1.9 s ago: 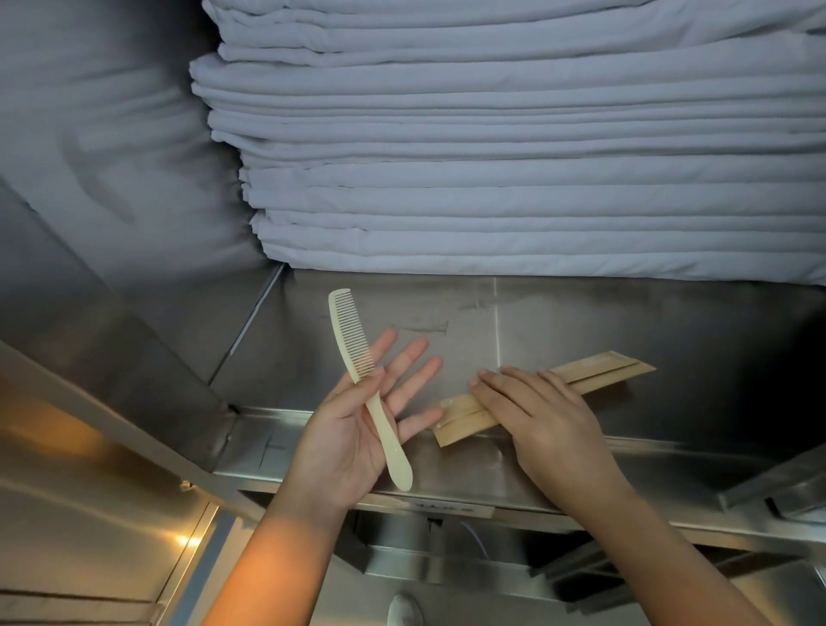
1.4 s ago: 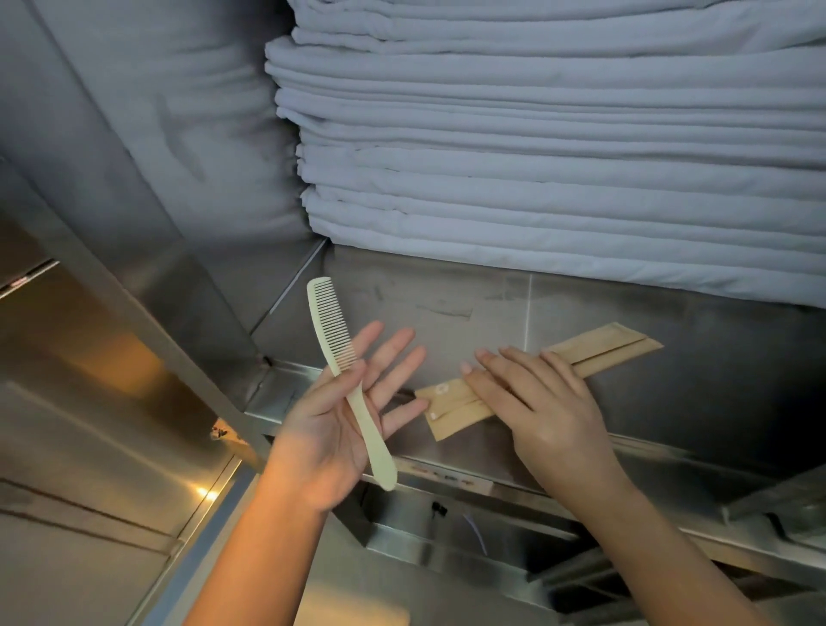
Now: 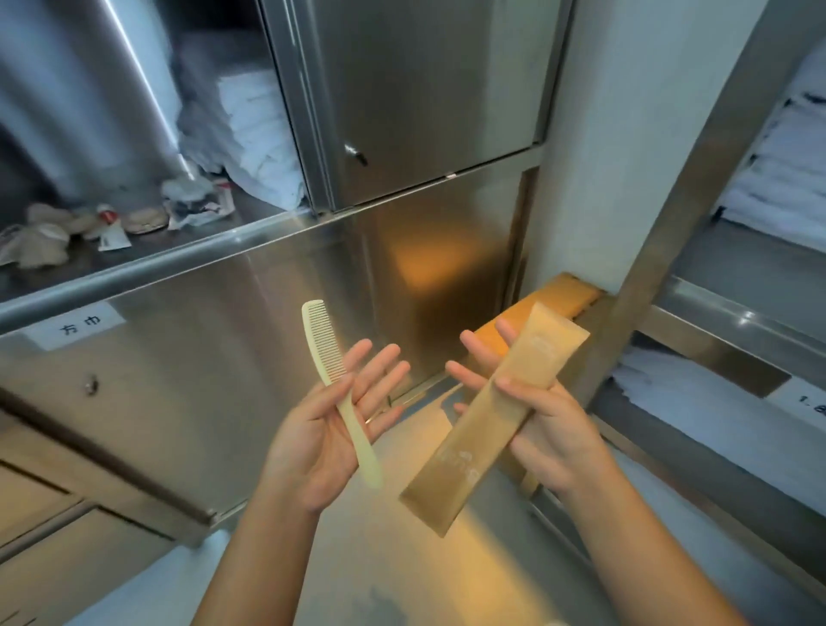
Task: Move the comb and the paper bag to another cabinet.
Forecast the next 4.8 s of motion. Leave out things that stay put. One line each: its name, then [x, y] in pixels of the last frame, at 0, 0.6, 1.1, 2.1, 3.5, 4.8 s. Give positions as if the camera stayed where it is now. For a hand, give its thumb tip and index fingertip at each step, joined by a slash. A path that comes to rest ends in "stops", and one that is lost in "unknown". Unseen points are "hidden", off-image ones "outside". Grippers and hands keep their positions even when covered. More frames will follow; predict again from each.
cream plastic comb: [341, 394] [329, 299] [251, 292] [74, 235] [2, 219] [63, 185]
long brown paper bag: [496, 418] [425, 316] [339, 288] [175, 237] [114, 233] [74, 203]
left hand: [353, 368]/[376, 338] [336, 282]/[350, 259] [252, 274]/[258, 251] [79, 218]/[100, 203] [3, 199]/[34, 193] [61, 170]/[89, 165]
right hand: [489, 375]/[488, 317] [417, 274]/[405, 246] [322, 253]/[302, 232] [155, 202]/[143, 188] [72, 202]/[99, 177] [82, 210]/[77, 209]

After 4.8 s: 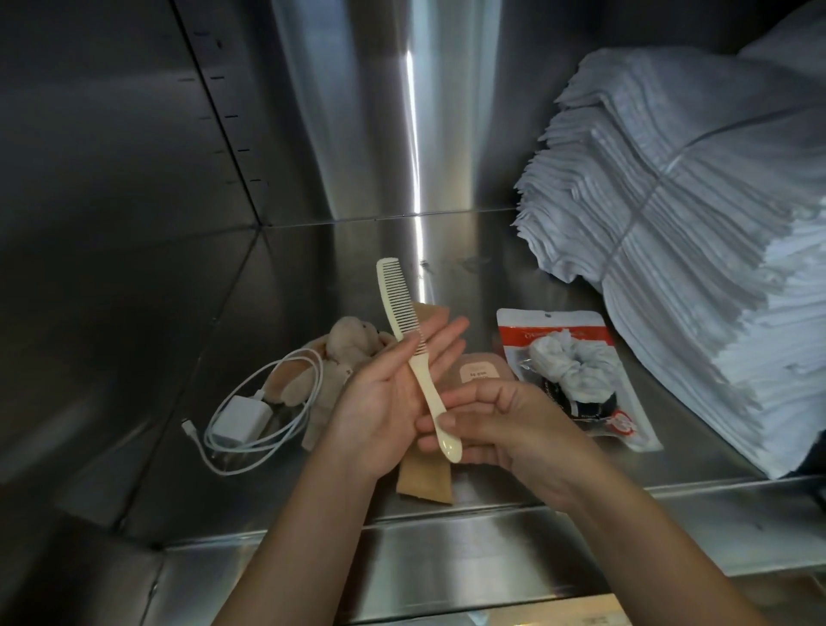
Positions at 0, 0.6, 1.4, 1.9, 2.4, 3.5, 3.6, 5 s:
cream plastic comb: [418, 360] [463, 371] [460, 388] [447, 401] stops
white charger with cable: [248, 418] [248, 418] [248, 418] [248, 418] [248, 418] [248, 418] [248, 418] [245, 396]
left hand: [423, 331]/[458, 313] [356, 344]/[394, 322] [364, 353]/[402, 328] [429, 384]/[427, 335] [402, 461]/[385, 418] [258, 547]/[254, 485] [256, 524]/[247, 464] [216, 361]/[233, 335]
right hand: [436, 427]/[422, 410] [475, 404]/[468, 396] [472, 390]/[461, 380] [472, 404]/[465, 355] [451, 444]/[437, 386] [336, 525]/[328, 458] [335, 502]/[326, 437] [336, 405]/[315, 345]

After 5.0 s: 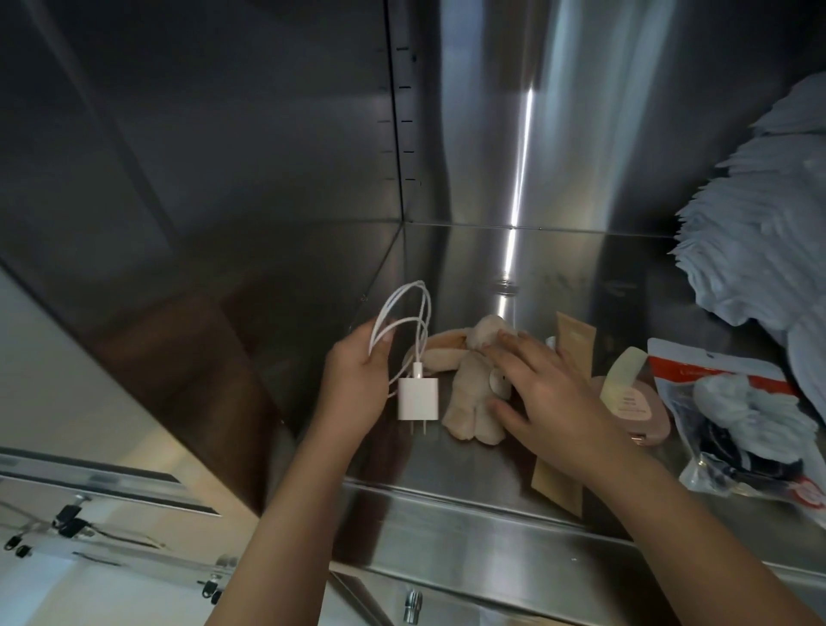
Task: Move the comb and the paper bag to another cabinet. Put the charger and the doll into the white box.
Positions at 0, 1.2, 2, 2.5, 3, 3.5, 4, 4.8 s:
white charger with cable: [408, 365] [390, 340] [384, 361] [378, 405] [375, 537] outside hidden hidden
beige plush bunny doll: [475, 378] [472, 388] [471, 331] [493, 282] [577, 355] [628, 491] outside hidden
left hand: [389, 330]/[409, 310] [350, 299]/[383, 273] [345, 318]/[383, 287] [328, 352]/[380, 302] [300, 457]/[382, 392] outside unknown
right hand: [485, 393]/[474, 334] [494, 381]/[439, 360] [476, 346]/[442, 323] [492, 311]/[451, 276] [516, 394]/[481, 360] [540, 588]/[474, 529] outside unknown

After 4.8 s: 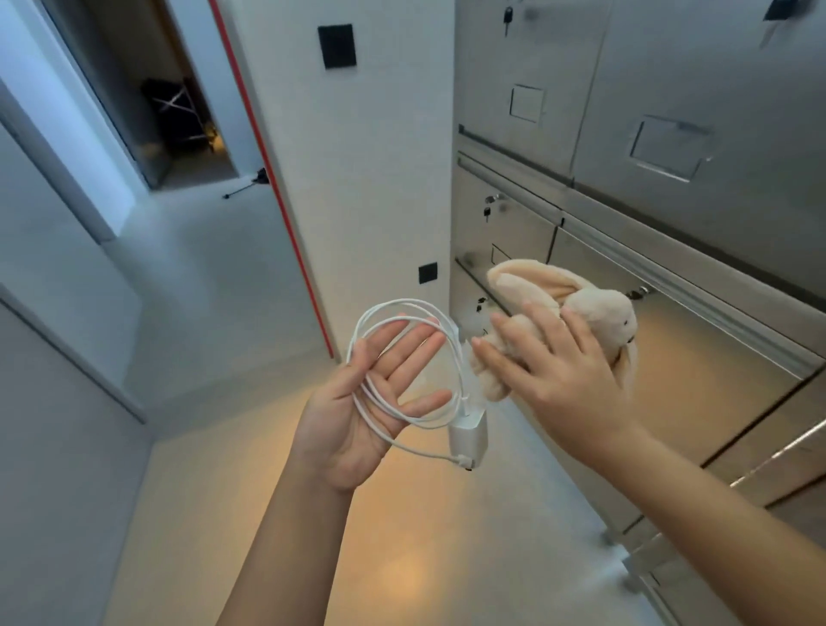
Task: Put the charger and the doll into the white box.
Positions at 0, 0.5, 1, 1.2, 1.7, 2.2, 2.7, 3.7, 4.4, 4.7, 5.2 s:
white charger with cable: [423, 387] [393, 321] [391, 247] [376, 238] [333, 197] [341, 206] [358, 288] [382, 364] [379, 381] [391, 385] [391, 385]
beige plush bunny doll: [559, 323] [490, 277] [458, 228] [440, 223] [393, 191] [381, 206] [386, 278] [404, 348] [406, 357] [402, 358] [385, 370]
left hand: [371, 339]/[419, 321] [359, 280]/[390, 267] [365, 213]/[383, 207] [351, 207]/[369, 202] [314, 169]/[329, 167] [323, 184]/[334, 182] [344, 272]/[354, 266] [374, 349]/[383, 347] [371, 366]/[377, 369] [369, 356]/[366, 361] [367, 368]/[361, 359]
right hand: [520, 342]/[492, 335] [461, 268]/[441, 274] [440, 207]/[424, 218] [421, 203]/[406, 213] [371, 169]/[360, 177] [369, 190]/[360, 196] [378, 267]/[372, 274] [399, 347]/[396, 353] [403, 357]/[398, 361] [398, 358]/[394, 363] [388, 374]/[381, 376]

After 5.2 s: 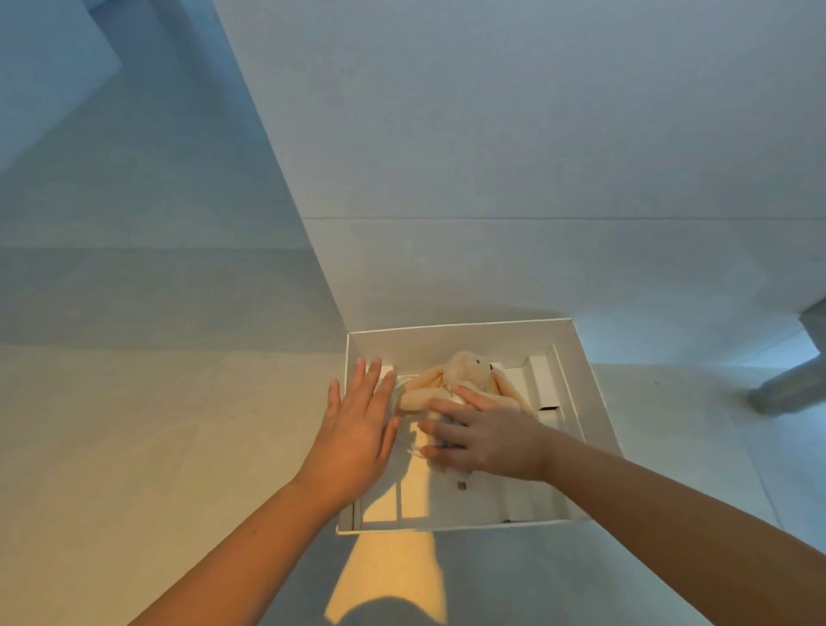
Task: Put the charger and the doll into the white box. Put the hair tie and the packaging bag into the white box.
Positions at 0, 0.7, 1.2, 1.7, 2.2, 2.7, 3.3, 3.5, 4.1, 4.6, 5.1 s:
beige plush bunny doll: [465, 398] [482, 403] [482, 403] [482, 403] [482, 403] [482, 403] [482, 403] [482, 403] hidden hidden hidden
left hand: [395, 408]/[391, 360] [404, 429]/[403, 379] [434, 414]/[429, 363] [440, 398]/[435, 350] [456, 330]/[468, 253] unknown
right hand: [465, 448]/[437, 444] [497, 449]/[452, 400] [537, 438]/[532, 373] [537, 434]/[539, 371] [640, 326]/[631, 254] unknown

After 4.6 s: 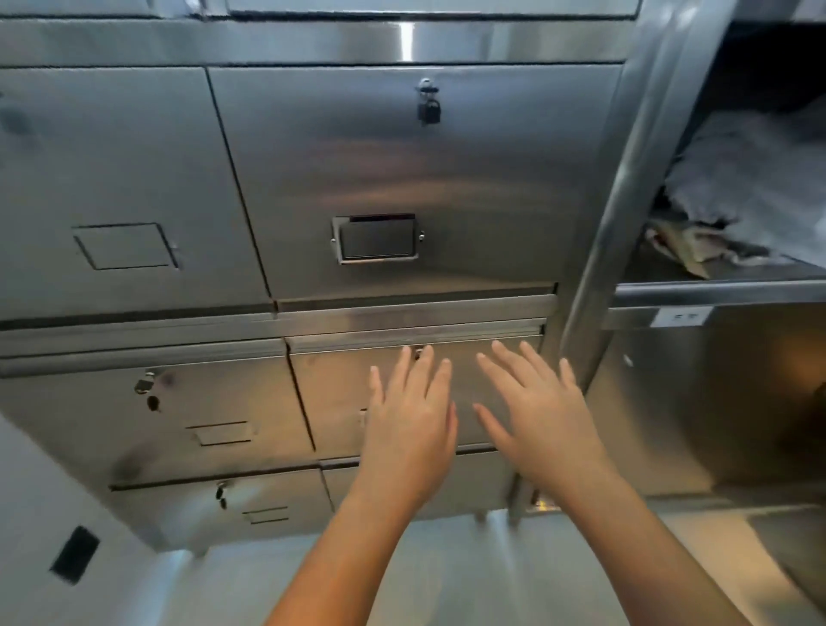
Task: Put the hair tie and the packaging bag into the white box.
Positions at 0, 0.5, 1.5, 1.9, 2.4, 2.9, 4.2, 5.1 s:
white scrunchie hair tie: hidden [746, 234] [746, 234] [746, 234] [746, 234] [740, 232] [753, 248] [753, 259]
left hand: [444, 415]/[440, 370] [754, 411]/[757, 362] [757, 286]/[762, 265] [769, 272]/[766, 252] [758, 253]/[752, 235] [747, 245]/[745, 227] [731, 251]/[762, 213] [736, 262]/[758, 228]
right hand: [470, 401]/[474, 345] [786, 416]/[797, 365] [773, 291]/[784, 267] [795, 267]/[798, 246] [771, 253]/[769, 234] [746, 243]/[740, 233] [755, 261]/[749, 237] [757, 281]/[748, 247]

